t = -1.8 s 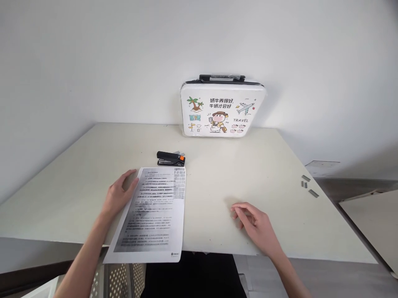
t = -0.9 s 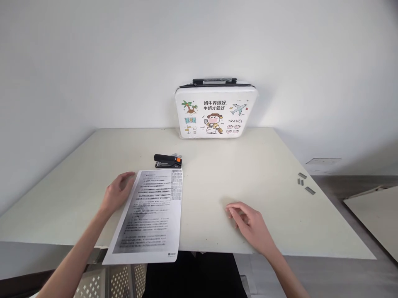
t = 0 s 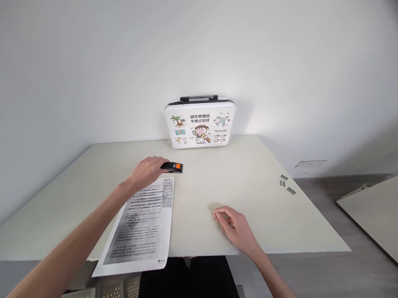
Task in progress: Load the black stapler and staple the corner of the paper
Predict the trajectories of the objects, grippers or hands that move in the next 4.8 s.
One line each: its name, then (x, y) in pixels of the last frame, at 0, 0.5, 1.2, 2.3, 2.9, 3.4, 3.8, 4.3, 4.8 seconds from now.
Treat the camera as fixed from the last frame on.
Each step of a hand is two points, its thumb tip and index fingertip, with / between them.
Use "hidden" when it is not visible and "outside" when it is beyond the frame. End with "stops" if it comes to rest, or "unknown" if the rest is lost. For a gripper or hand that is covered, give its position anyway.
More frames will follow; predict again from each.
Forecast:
black stapler with orange button: (170, 167) (218, 205) (217, 207) (215, 208) (215, 208) (215, 207) (215, 207) (215, 213) (213, 213)
strip of staples: (171, 166) (171, 166) (171, 166) hidden hidden hidden hidden (192, 216) hidden
left hand: (167, 168)/(168, 165) (216, 207)/(218, 202) (205, 210)/(203, 207) (178, 172)/(180, 174) (194, 202)/(195, 194) (196, 207)/(197, 196) (194, 209)/(198, 201) (191, 221)/(192, 218) (201, 222)/(197, 210)
right hand: (219, 214)/(213, 216) (236, 202)/(229, 198) (234, 203)/(227, 198) (231, 204)/(225, 201) (232, 204)/(225, 203) (232, 203)/(225, 203) (232, 203)/(225, 203) (218, 215)/(219, 208) (217, 218)/(218, 214)

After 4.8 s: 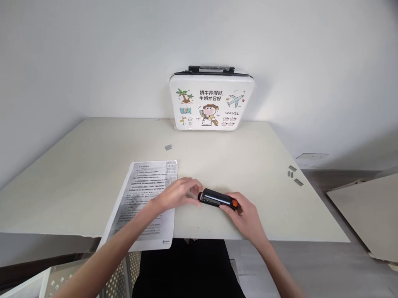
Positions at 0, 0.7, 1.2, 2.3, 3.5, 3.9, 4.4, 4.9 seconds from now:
black stapler with orange button: (218, 199) (217, 201) (217, 202) (205, 203) stops
printed paper sheets: (145, 203) (155, 209) (156, 218) hidden (163, 214) stops
left hand: (205, 208)/(201, 195) (152, 248)/(179, 225) (192, 273)/(194, 222) unknown
right hand: (223, 204)/(223, 200) (223, 205)/(222, 200) (226, 198)/(224, 191) (198, 184)/(198, 182) (197, 186)/(198, 183) (200, 183)/(199, 181) (199, 185)/(198, 182) (199, 187)/(198, 182)

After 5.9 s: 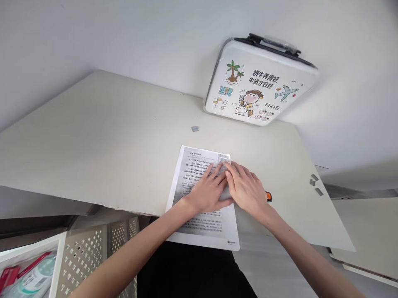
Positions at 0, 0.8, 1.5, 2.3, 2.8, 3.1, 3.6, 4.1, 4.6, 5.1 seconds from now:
black stapler with orange button: (262, 195) (278, 201) (298, 197) (303, 196) (305, 195) (305, 195) (304, 195) (303, 194) (281, 189) (241, 177)
printed paper sheets: (203, 195) (195, 190) (221, 170) (241, 167) (271, 163) (274, 163) (276, 163) (279, 163) stops
left hand: (237, 200)/(235, 174) (229, 191)/(230, 170) (255, 168)/(253, 157) (222, 188)/(233, 168) (263, 182)/(262, 165) (265, 181)/(266, 166) (262, 182)/(261, 164) (265, 181)/(264, 165) (241, 172)/(239, 158) (208, 167)/(205, 159)
right hand: (230, 174)/(225, 164) (275, 205)/(274, 200) (291, 200)/(286, 195) (293, 201)/(293, 196) (297, 201)/(299, 195) (297, 201)/(299, 195) (296, 201)/(299, 194) (294, 200)/(298, 194) (276, 194)/(274, 188) (245, 178)/(238, 173)

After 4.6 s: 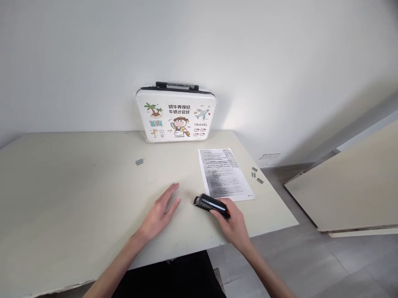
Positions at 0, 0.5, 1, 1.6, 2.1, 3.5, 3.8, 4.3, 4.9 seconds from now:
black stapler with orange button: (211, 205) (171, 209) (172, 209) (173, 213) (160, 236) (155, 164) (149, 163) (152, 160) (152, 160)
strip of staples: hidden hidden hidden (147, 212) (141, 226) (117, 238) (120, 235) (132, 225) (216, 199)
left hand: (179, 200)/(180, 185) (137, 211)/(142, 200) (128, 212)/(134, 203) (126, 215)/(134, 207) (135, 213)/(150, 212) (113, 224)/(120, 215) (113, 220)/(121, 212) (126, 210)/(139, 201) (163, 204)/(168, 203)
right hand: (215, 210)/(214, 204) (180, 206)/(177, 203) (191, 202)/(183, 200) (178, 217)/(180, 211) (176, 238)/(160, 248) (155, 166)/(162, 164) (150, 168)/(158, 164) (139, 228)/(132, 217) (230, 195)/(228, 191)

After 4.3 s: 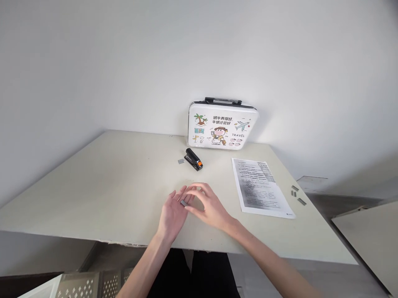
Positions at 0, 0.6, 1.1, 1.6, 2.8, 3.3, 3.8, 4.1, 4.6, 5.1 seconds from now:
black stapler with orange button: (193, 160) (193, 160) (193, 160) (193, 160) (193, 160) (193, 160) (193, 160) (193, 160) (207, 158) (242, 205)
printed paper sheets: (259, 185) (259, 185) (259, 185) (260, 182) (232, 208) (198, 213) (186, 210) (189, 207) stops
strip of staples: (184, 203) (254, 201) (303, 200) stops
left hand: (178, 191)/(187, 187) (211, 192)/(213, 192) (189, 200)/(187, 198) (188, 201)/(186, 200) (185, 201)/(186, 200) (182, 209)/(185, 194) (170, 201)/(175, 188) (188, 162)/(194, 157) (204, 157)/(204, 155) (238, 206)/(236, 200)
right hand: (189, 207)/(186, 196) (270, 201)/(267, 197) (300, 203)/(300, 197) (281, 207)/(277, 196) (256, 241)/(250, 223) (242, 227)/(233, 218) (249, 214)/(243, 214) (250, 213)/(243, 214) (252, 211)/(244, 213) (268, 205)/(257, 202)

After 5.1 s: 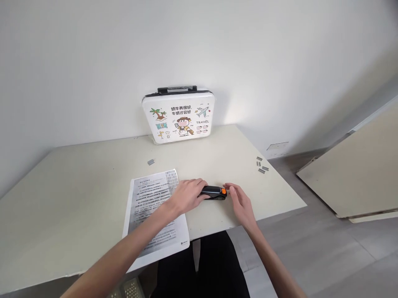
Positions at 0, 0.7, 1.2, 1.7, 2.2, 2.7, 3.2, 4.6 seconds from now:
strip of staples: (150, 161) (150, 161) (150, 161) (150, 162) (152, 166) (143, 166) hidden hidden
left hand: (208, 195)/(206, 191) (203, 199)/(199, 198) (188, 200)/(185, 195) (151, 164)/(149, 161) (157, 169)/(157, 162) (153, 166)/(149, 166) (188, 196)/(189, 194) (191, 205)/(194, 202)
right hand: (232, 187)/(225, 186) (227, 189)/(221, 187) (225, 191)/(219, 189) (225, 191)/(219, 189) (224, 191)/(219, 190) (225, 191)/(219, 191) (226, 191)/(219, 191) (219, 198)/(217, 190)

